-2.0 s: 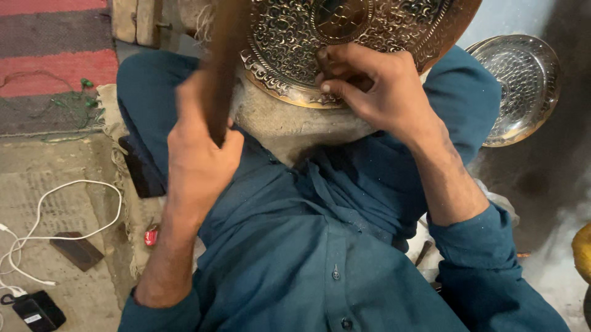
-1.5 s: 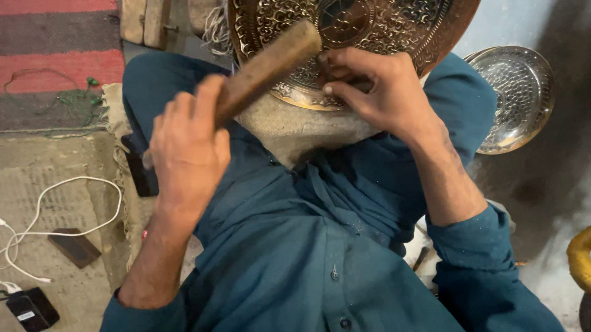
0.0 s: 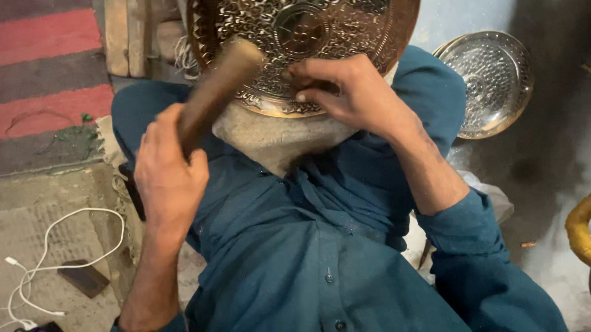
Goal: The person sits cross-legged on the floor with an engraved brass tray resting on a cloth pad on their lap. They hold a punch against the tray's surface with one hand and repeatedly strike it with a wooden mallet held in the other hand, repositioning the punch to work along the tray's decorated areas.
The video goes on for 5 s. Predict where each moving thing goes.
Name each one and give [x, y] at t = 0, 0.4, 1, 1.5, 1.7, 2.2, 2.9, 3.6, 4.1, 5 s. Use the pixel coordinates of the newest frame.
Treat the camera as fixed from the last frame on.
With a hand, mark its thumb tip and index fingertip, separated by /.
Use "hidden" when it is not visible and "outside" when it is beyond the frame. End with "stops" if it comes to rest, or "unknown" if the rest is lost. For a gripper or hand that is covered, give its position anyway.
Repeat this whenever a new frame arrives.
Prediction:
wooden stick mallet: [203, 106] [234, 217] [228, 203] [228, 203] [228, 203] [228, 203] [228, 203] [234, 202] [221, 198] [164, 119]
small metal punch with red tip: [290, 80] [446, 3] [427, 43] [389, 114] [396, 105] [415, 81] [527, 40] [263, 53] [271, 74] [272, 71]
left hand: [196, 146]/[180, 104] [229, 233]/[232, 204] [181, 32]/outside [166, 108]/[153, 91] [179, 109]/[173, 95] [181, 108]/[177, 94] [193, 169]/[196, 164] [242, 209]/[220, 193] [234, 202]/[210, 192] [165, 157]/[152, 97]
right hand: [304, 93]/[291, 67] outside [407, 28]/[405, 54] [376, 100]/[389, 115] [389, 98]/[395, 100] [420, 84]/[393, 84] [531, 50]/[510, 61] [269, 81]/[258, 47] [274, 92]/[264, 66] [270, 90]/[267, 60]

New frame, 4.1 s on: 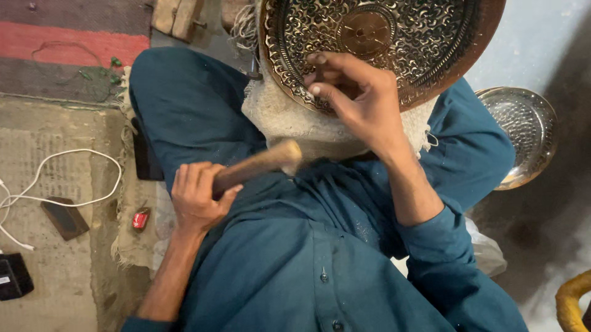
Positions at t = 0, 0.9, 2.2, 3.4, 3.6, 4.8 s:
wooden stick mallet: [235, 174] [227, 74] [229, 67] [238, 66] [227, 49] [223, 50]
left hand: [241, 184]/[221, 168] [198, 118]/[206, 56] [198, 98]/[212, 25] [199, 102]/[209, 31] [190, 100]/[206, 30] [216, 108]/[212, 35]
right hand: [316, 88]/[316, 60] [313, 85]/[320, 56] [312, 87]/[317, 59] [314, 88]/[321, 60] [313, 88]/[320, 61] [320, 92]/[328, 61]

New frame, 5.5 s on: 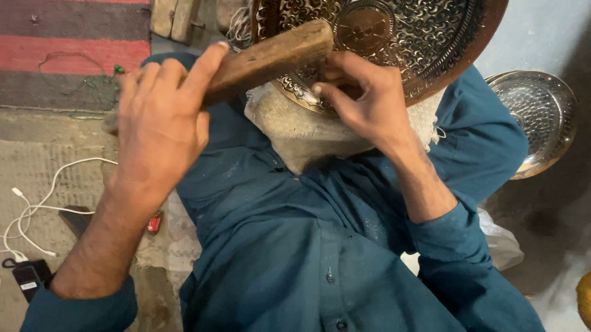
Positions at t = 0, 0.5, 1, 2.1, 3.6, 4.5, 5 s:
wooden stick mallet: [226, 78] [231, 72] [235, 61] [244, 86] [249, 83] [243, 74] [240, 74]
small metal punch with red tip: [322, 72] [318, 70] [317, 70] [328, 76] [333, 80] [327, 76] [332, 77]
left hand: [201, 108]/[217, 40] [207, 108]/[215, 44] [211, 105]/[210, 40] [231, 126]/[225, 78] [225, 106]/[225, 55] [229, 111]/[227, 58] [227, 116]/[219, 69]
right hand: [317, 89]/[324, 61] [317, 89]/[320, 61] [318, 90]/[320, 61] [328, 95]/[330, 67] [329, 95]/[332, 66] [329, 94]/[331, 67] [333, 93]/[335, 67]

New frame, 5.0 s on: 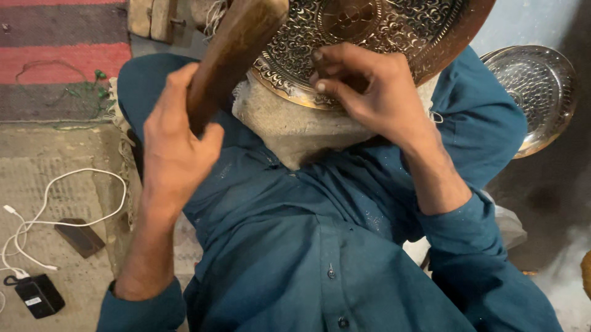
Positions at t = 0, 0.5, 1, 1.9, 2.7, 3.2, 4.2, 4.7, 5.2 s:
wooden stick mallet: [220, 69] [230, 62] [238, 84] [236, 72] [235, 86] [254, 88] [245, 66] [245, 83] [240, 79]
small metal punch with red tip: [319, 65] [320, 66] [322, 66] [319, 65] [317, 67] [336, 65] [338, 60] [341, 64] [336, 61]
left hand: [210, 115]/[195, 66] [225, 117]/[211, 61] [218, 117]/[219, 59] [223, 114]/[216, 56] [217, 126]/[215, 68] [246, 127]/[235, 79] [228, 114]/[228, 57] [231, 113]/[226, 51] [221, 110]/[231, 56]
right hand: [321, 83]/[321, 54] [322, 86]/[322, 55] [322, 86]/[324, 59] [324, 85]/[323, 55] [326, 85]/[322, 57] [337, 83]/[338, 52] stops

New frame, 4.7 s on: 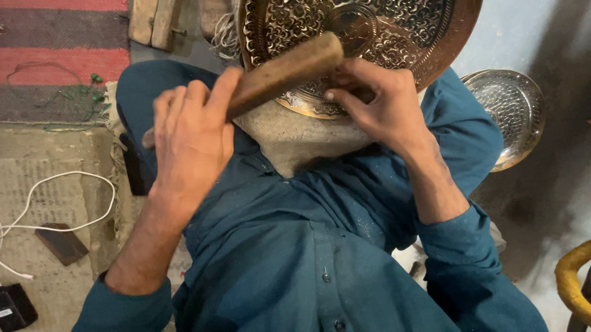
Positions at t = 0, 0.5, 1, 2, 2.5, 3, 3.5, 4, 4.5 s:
wooden stick mallet: [245, 92] [239, 88] [238, 82] [242, 77] [232, 64] [245, 97] [237, 87] [223, 95] [241, 202]
small metal punch with red tip: [334, 78] [330, 75] [336, 77] [334, 75] [334, 75] [337, 79] [330, 78] [333, 82] [474, 59]
left hand: [228, 120]/[227, 61] [218, 118]/[231, 66] [230, 127]/[219, 78] [231, 121]/[226, 67] [230, 117]/[220, 67] [229, 121]/[219, 72] [224, 120]/[219, 73] [217, 137]/[207, 96] [228, 169]/[231, 146]
right hand: [330, 95]/[332, 66] [329, 96]/[330, 67] [336, 96]/[337, 69] [336, 92]/[337, 65] [336, 96]/[336, 69] [337, 94]/[335, 68] [335, 96]/[333, 70] [342, 90]/[338, 67] [501, 31]/[485, 29]

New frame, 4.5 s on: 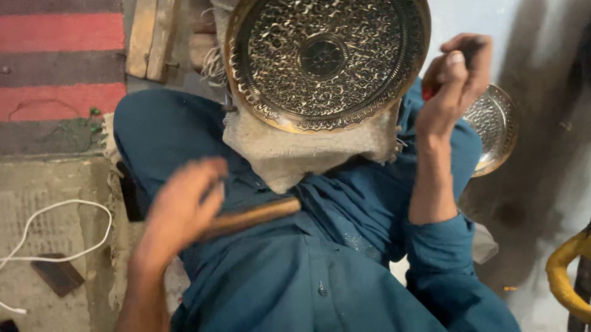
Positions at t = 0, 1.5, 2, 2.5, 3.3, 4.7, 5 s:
wooden stick mallet: [240, 219] [240, 219] [240, 219] [240, 219] [237, 205] [206, 106] [197, 121]
small metal punch with red tip: [440, 77] [400, 130] [410, 176] [360, 147] [295, 112] [287, 107] [286, 113]
left hand: [222, 191]/[223, 168] [167, 100]/[160, 86] [176, 114]/[170, 105] [185, 121]/[182, 113] [252, 213]/[245, 190] [195, 151]/[182, 81] [186, 144]/[195, 76]
right hand: [460, 53]/[447, 51] [389, 126]/[397, 125] [415, 181]/[412, 179] [359, 155]/[367, 134] [296, 127]/[293, 110] [287, 117]/[286, 94] [287, 121]/[284, 100]

